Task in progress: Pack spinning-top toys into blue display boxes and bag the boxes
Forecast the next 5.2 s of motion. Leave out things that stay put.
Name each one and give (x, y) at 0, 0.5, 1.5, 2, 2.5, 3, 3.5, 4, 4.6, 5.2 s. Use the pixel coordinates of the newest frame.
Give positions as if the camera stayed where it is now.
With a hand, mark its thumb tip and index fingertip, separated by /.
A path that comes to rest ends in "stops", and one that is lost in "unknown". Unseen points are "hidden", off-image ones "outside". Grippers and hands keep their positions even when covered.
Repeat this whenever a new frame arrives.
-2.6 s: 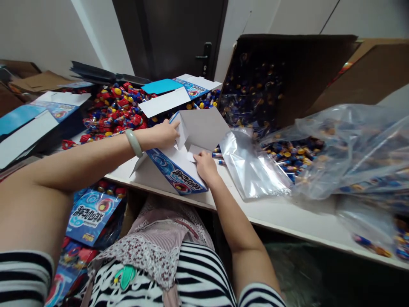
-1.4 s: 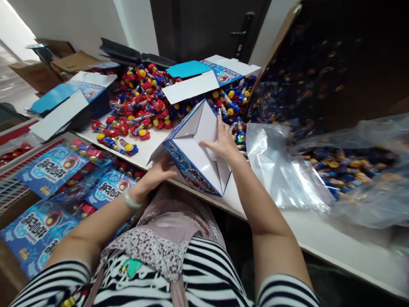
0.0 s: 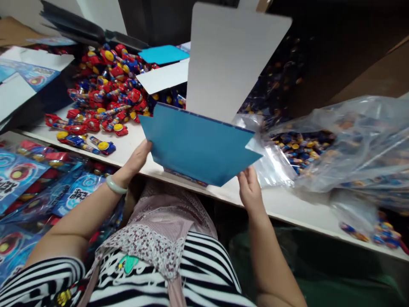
blue display box: (201, 141) (205, 139) (204, 149) (194, 153) (194, 149) stops
red spinning-top toy: (120, 130) (120, 130) (120, 130) (120, 130) (120, 126) (151, 126) (182, 117) (196, 122) (193, 123) (189, 128)
red spinning-top toy: hidden hidden hidden hidden hidden (129, 122) (139, 133) (153, 147) (155, 146) (159, 143)
left hand: (147, 139)/(154, 136) (168, 134)/(181, 136) (183, 149)/(186, 143) (178, 144)/(185, 139) (77, 116)/(64, 113) (129, 123)/(120, 115) (166, 128)/(167, 117) (172, 129)/(168, 126) (170, 129)/(167, 123) (172, 123)/(173, 120)
right hand: (241, 172)/(239, 163) (237, 154)/(217, 143) (210, 139)/(212, 142) unknown

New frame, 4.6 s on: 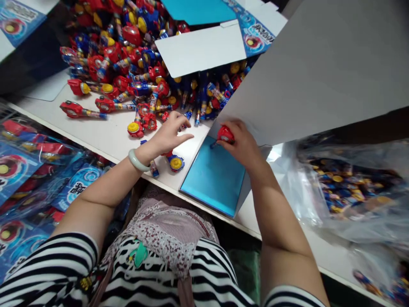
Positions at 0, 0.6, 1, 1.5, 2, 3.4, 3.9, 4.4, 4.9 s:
red spinning-top toy: (169, 153) (175, 152) (198, 162) (236, 149) (219, 155) (212, 151) stops
red spinning-top toy: (135, 128) (135, 128) (135, 128) (135, 128) (149, 123) (212, 171) (205, 170) stops
red spinning-top toy: hidden hidden (166, 122) (166, 122) (166, 122) (147, 120) (150, 117) (223, 182) (223, 201)
blue spinning-top toy: (176, 163) (176, 163) (176, 163) (176, 163) (176, 163) (176, 163) (176, 163) (176, 163) (183, 139)
left hand: (192, 136)/(190, 127) (196, 129)/(198, 125) (209, 128)/(208, 124) (208, 144)/(200, 144) (155, 117)/(157, 114) (143, 117)/(142, 113) (155, 114)/(152, 108) (167, 159)/(177, 144) (169, 149)/(170, 145)
right hand: (218, 141)/(218, 123) (211, 146)/(212, 127) (196, 174)/(194, 160) (238, 156)/(257, 132) (211, 158)/(215, 145) (211, 177)/(219, 157) (218, 177)/(231, 155) (204, 194)/(224, 152) (203, 206)/(231, 188)

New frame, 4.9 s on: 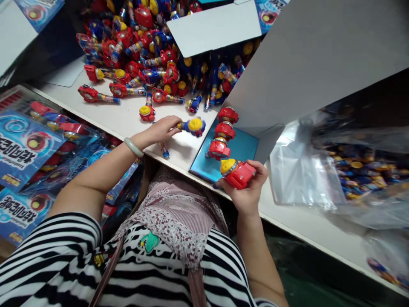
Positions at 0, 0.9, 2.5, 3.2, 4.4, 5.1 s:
red spinning-top toy: (237, 173) (211, 167) stops
blue spinning-top toy: (193, 126) (232, 135) (252, 125) stops
blue spinning-top toy: (164, 150) (164, 150) (260, 144) (238, 144) (249, 140) (249, 140)
blue spinning-top toy: (194, 103) (194, 103) (196, 106) (194, 84) (284, 133) (267, 137)
left hand: (181, 131)/(182, 128) (214, 160)/(211, 154) (199, 113)/(201, 96) (192, 91)/(189, 72) (213, 105)/(206, 98) (184, 105)/(180, 105)
right hand: (217, 180)/(245, 161) (215, 155)/(251, 113) (255, 141)/(274, 131) (241, 151)/(246, 132) (268, 140)/(276, 125) (260, 143)/(267, 127)

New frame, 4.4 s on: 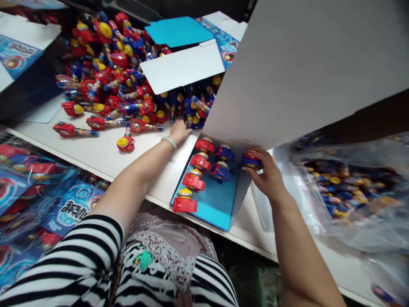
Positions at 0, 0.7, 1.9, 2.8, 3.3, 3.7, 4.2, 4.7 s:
blue spinning-top toy: (252, 160) (238, 163) (241, 158) stops
blue spinning-top toy: hidden (162, 128) (251, 177) (244, 176) (240, 176) stops
blue spinning-top toy: hidden (181, 141) (177, 134) (241, 180) (225, 197) (230, 189) (221, 193) (212, 190)
red spinning-top toy: (126, 142) (126, 142) (126, 142) (126, 142) (126, 142) (124, 147) (151, 158) (156, 158)
left hand: (191, 129)/(183, 123) (154, 137)/(152, 136) (173, 149)/(170, 145) (212, 195)/(215, 177) (136, 129)/(122, 120) (125, 140)/(124, 138) (151, 156)/(153, 143) (155, 150)/(160, 147)
right hand: (240, 166)/(244, 152) (233, 169)/(238, 153) (237, 184)/(252, 167) (229, 203)/(281, 164) (218, 200)/(230, 187) (221, 196)/(232, 177) (215, 199)/(224, 179) (210, 198)/(213, 178)

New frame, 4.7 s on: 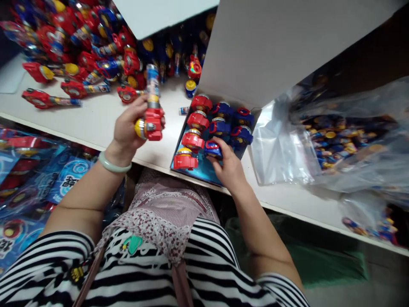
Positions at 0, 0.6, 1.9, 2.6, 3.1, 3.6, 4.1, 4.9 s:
red spinning-top toy: (152, 118) (262, 179) (253, 155) (235, 159) (236, 158) stops
red spinning-top toy: (128, 94) (128, 94) (134, 98) (114, 92) (241, 144) (253, 180) (228, 175) (220, 177)
left hand: (149, 106)/(154, 104) (173, 99)/(174, 98) (138, 107)/(128, 91) (126, 117)/(100, 74) (188, 153)/(198, 90) (142, 116)/(133, 100) unknown
right hand: (212, 159)/(215, 138) (243, 182)/(287, 154) (241, 163)/(259, 148) (229, 166)/(237, 148) (215, 161)/(264, 112) (236, 182)/(261, 171) (224, 183)/(236, 165) (233, 174)/(228, 160)

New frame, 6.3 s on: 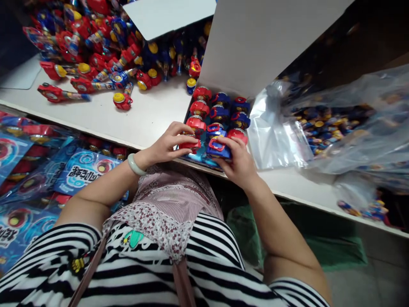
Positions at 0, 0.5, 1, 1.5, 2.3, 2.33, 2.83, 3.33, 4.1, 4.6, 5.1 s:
blue display box: (217, 128) (217, 128) (217, 128) (217, 128) (220, 125) (220, 126) (220, 122) (219, 122) (219, 122) (193, 125) (163, 106)
red spinning-top toy: (189, 143) (189, 143) (189, 143) (189, 143) (189, 143) (189, 143) (189, 143) (189, 143) (189, 143) (166, 153) (197, 124)
red spinning-top toy: hidden hidden (234, 157) (233, 153) (233, 153) (233, 153) (233, 153) (233, 153) (233, 153) (218, 152) (205, 82)
blue spinning-top toy: (219, 148) (211, 150) (214, 151) (209, 146) (209, 146) (209, 146) (209, 146) (209, 146) (209, 146) (192, 150) (200, 104)
left hand: (193, 152)/(199, 142) (191, 152)/(198, 136) (204, 151)/(219, 141) outside (205, 101)/(207, 76) (204, 104)/(205, 79) (194, 115)/(199, 93) (192, 116)/(198, 96) (188, 76)/(188, 71) unknown
right hand: (214, 156)/(214, 137) (211, 156)/(209, 139) (235, 161)/(235, 150) (383, 23)/(339, 27) (262, 126)/(267, 104) (261, 129)/(265, 107) (257, 137)/(261, 115) (253, 140)/(259, 119) (249, 161)/(257, 146) (218, 159)/(214, 149) (208, 110)/(205, 105)

